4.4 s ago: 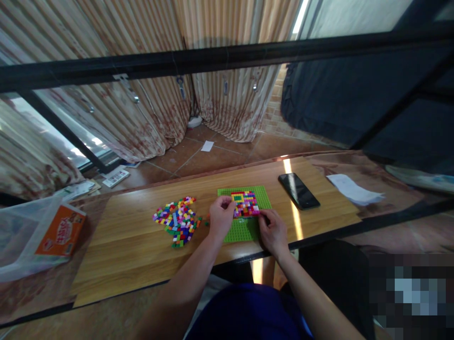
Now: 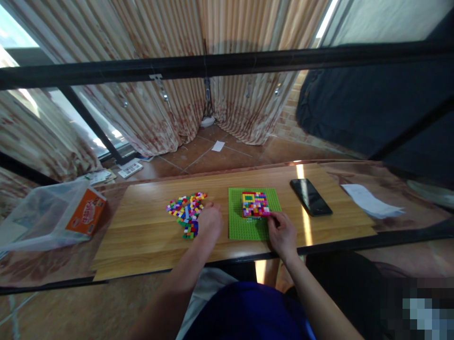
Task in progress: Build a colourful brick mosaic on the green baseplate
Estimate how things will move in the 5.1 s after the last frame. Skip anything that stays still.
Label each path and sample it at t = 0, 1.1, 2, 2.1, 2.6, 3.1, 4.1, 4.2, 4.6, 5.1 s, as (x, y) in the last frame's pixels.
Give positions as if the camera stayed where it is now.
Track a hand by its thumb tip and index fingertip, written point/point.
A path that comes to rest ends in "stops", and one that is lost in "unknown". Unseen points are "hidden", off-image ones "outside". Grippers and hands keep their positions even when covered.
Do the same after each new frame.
small green brick: hidden hidden hidden (211, 216) (213, 214) (247, 210) hidden hidden hidden hidden
left hand: (218, 213)/(220, 214) (245, 207)/(244, 205) (214, 215)/(217, 213) (206, 214)/(210, 212) (211, 216)/(214, 217) (248, 212)/(250, 214) (253, 208)/(260, 202) (254, 207)/(260, 201) (253, 208)/(259, 201) (255, 214)/(259, 207)

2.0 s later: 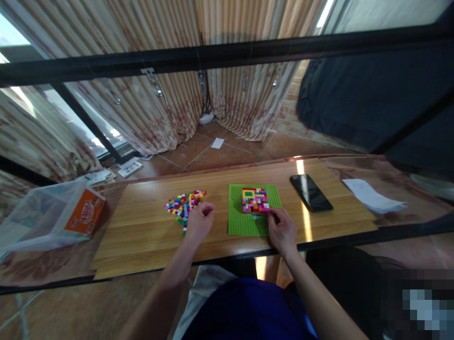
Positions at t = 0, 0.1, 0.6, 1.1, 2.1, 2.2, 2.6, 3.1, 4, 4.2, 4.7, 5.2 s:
small green brick: hidden (210, 214) (211, 212) (246, 207) hidden hidden hidden hidden hidden hidden hidden hidden
left hand: (213, 213)/(216, 211) (205, 212)/(208, 210) (210, 214)/(213, 215) (246, 209)/(248, 211) (252, 205)/(259, 199) (252, 204)/(259, 198) (252, 205)/(258, 198) (254, 211)/(258, 204) (252, 206)/(253, 206) (251, 207)/(255, 205) stops

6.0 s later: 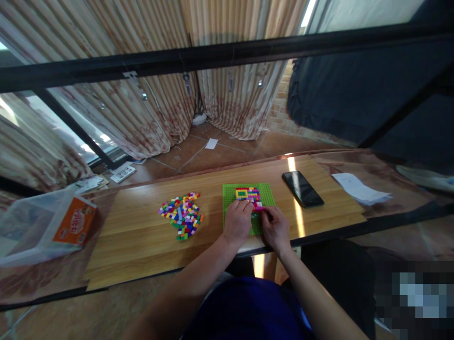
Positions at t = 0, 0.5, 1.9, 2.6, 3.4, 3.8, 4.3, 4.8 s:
left hand: (251, 210)/(254, 207) (221, 215)/(222, 210) (213, 216)/(216, 215) (219, 222)/(221, 223) (222, 220)/(225, 218) (247, 208)/(251, 209) (250, 207)/(253, 204) (247, 205)/(250, 203)

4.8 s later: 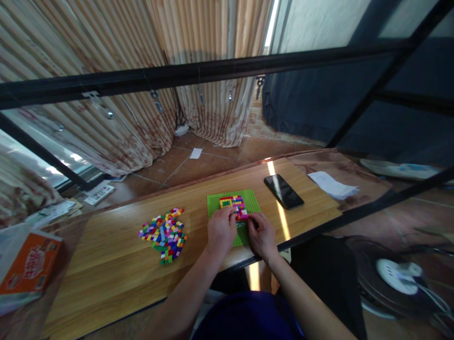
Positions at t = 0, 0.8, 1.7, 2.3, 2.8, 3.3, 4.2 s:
left hand: (233, 216)/(236, 213) (234, 218)/(237, 213) (186, 239)/(186, 239) (198, 236)/(199, 232) (202, 231)/(207, 232) (235, 220)/(237, 221) (237, 219)/(239, 221)

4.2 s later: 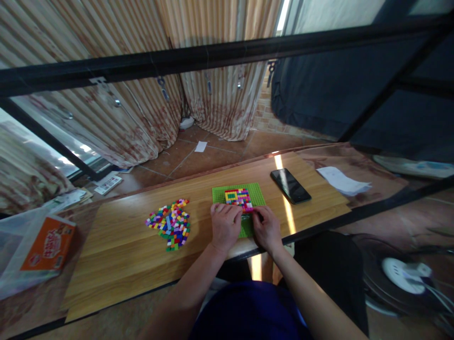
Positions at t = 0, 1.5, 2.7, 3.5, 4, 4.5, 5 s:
left hand: (242, 211)/(244, 214) (186, 228)/(188, 224) (237, 208)/(239, 206) (240, 207)/(243, 206) stops

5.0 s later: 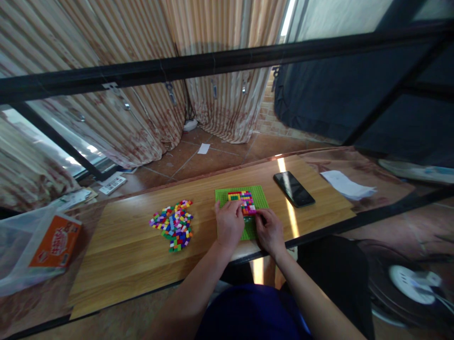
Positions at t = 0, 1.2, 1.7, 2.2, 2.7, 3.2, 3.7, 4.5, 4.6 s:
left hand: (240, 208)/(246, 206) (186, 217)/(191, 210) (190, 220)/(195, 218) (230, 216)/(234, 215) (238, 210)/(239, 210) (236, 208)/(237, 208) (237, 209)/(240, 211) (201, 207)/(201, 200) (191, 205)/(191, 198)

